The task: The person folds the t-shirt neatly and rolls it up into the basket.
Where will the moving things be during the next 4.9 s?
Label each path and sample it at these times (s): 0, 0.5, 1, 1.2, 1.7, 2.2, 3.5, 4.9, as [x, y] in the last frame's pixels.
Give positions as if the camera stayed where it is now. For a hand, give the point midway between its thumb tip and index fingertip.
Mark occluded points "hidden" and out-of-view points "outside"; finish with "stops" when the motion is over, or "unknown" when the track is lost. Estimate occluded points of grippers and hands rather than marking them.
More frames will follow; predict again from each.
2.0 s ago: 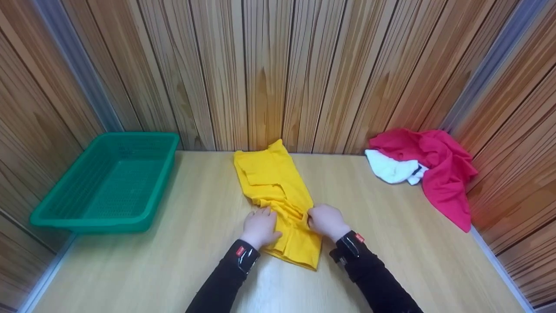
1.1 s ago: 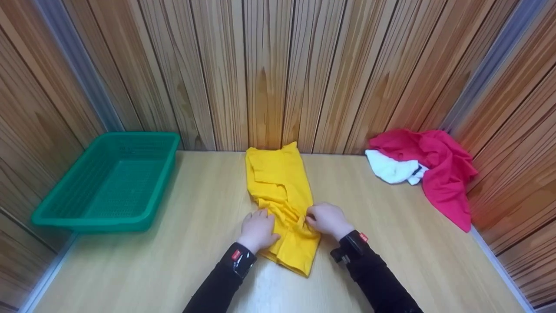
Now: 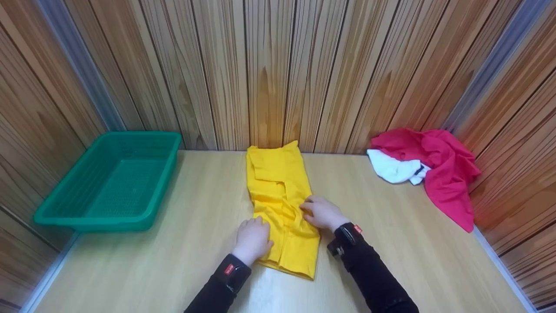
left hand: [273, 236] [270, 232] [270, 232] [270, 234] [258, 248] [243, 251] [245, 253] [251, 243]
right hand: [305, 212] [302, 206] [307, 211] [307, 217] [311, 242] [316, 260] [317, 259] [324, 242]

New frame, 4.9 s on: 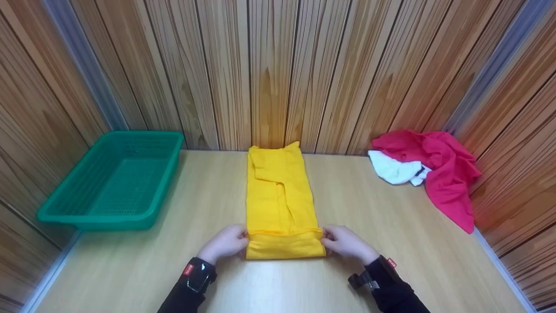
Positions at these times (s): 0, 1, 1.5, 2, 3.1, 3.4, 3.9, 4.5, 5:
left hand: [252, 242] [249, 242] [249, 243] [249, 242] [255, 244] [259, 251] [254, 254] [255, 257] [256, 259]
right hand: [326, 242] [326, 241] [308, 239] [306, 254] [306, 252] [305, 252] [307, 250] [308, 256] [309, 255]

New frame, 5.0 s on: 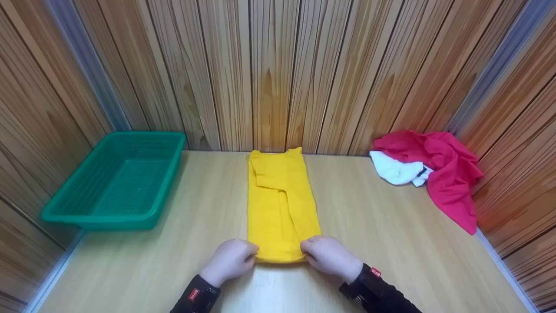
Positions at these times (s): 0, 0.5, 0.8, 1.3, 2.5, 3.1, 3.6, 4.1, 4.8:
left hand: [257, 259] [260, 246] [260, 241] [259, 235] [258, 234] [257, 233] stops
right hand: [311, 256] [309, 244] [308, 237] [307, 232] [308, 232] [307, 231] [299, 230] [299, 240] [299, 239]

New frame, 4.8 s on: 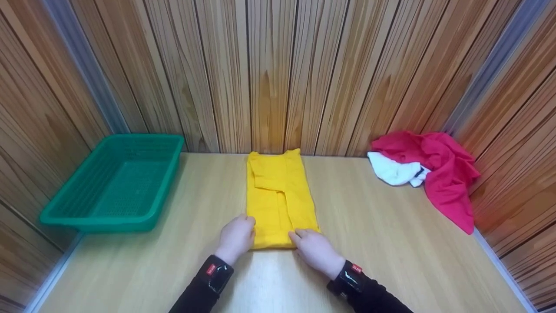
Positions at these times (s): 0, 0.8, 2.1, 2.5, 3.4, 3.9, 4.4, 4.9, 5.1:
left hand: [256, 231] [262, 239] [256, 257] [259, 247] stops
right hand: [298, 240] [298, 240] [305, 252] [304, 246] [303, 237] [302, 235] [299, 246] stops

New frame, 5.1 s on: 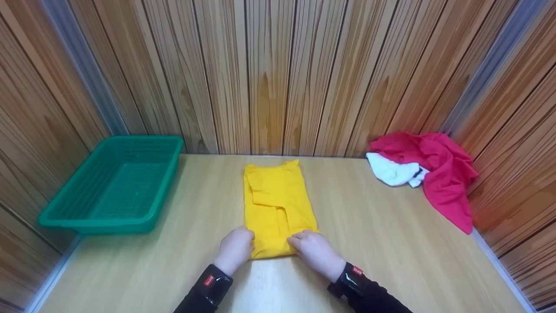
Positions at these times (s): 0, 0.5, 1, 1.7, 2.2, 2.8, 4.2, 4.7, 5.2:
right hand: [297, 247] [296, 246] [296, 247] [297, 246] [300, 247] [299, 246] [298, 234] [292, 236] [296, 243]

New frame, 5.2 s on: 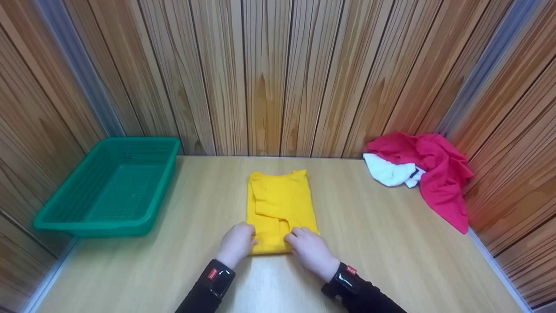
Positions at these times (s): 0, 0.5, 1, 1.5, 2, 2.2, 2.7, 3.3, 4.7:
left hand: [259, 242] [258, 242] [258, 242] [257, 246] [256, 245] [257, 250] [259, 258] [262, 247] [263, 235]
right hand: [293, 244] [292, 245] [293, 246] [293, 245] [296, 244] [297, 248] [300, 255] [298, 243] [297, 228]

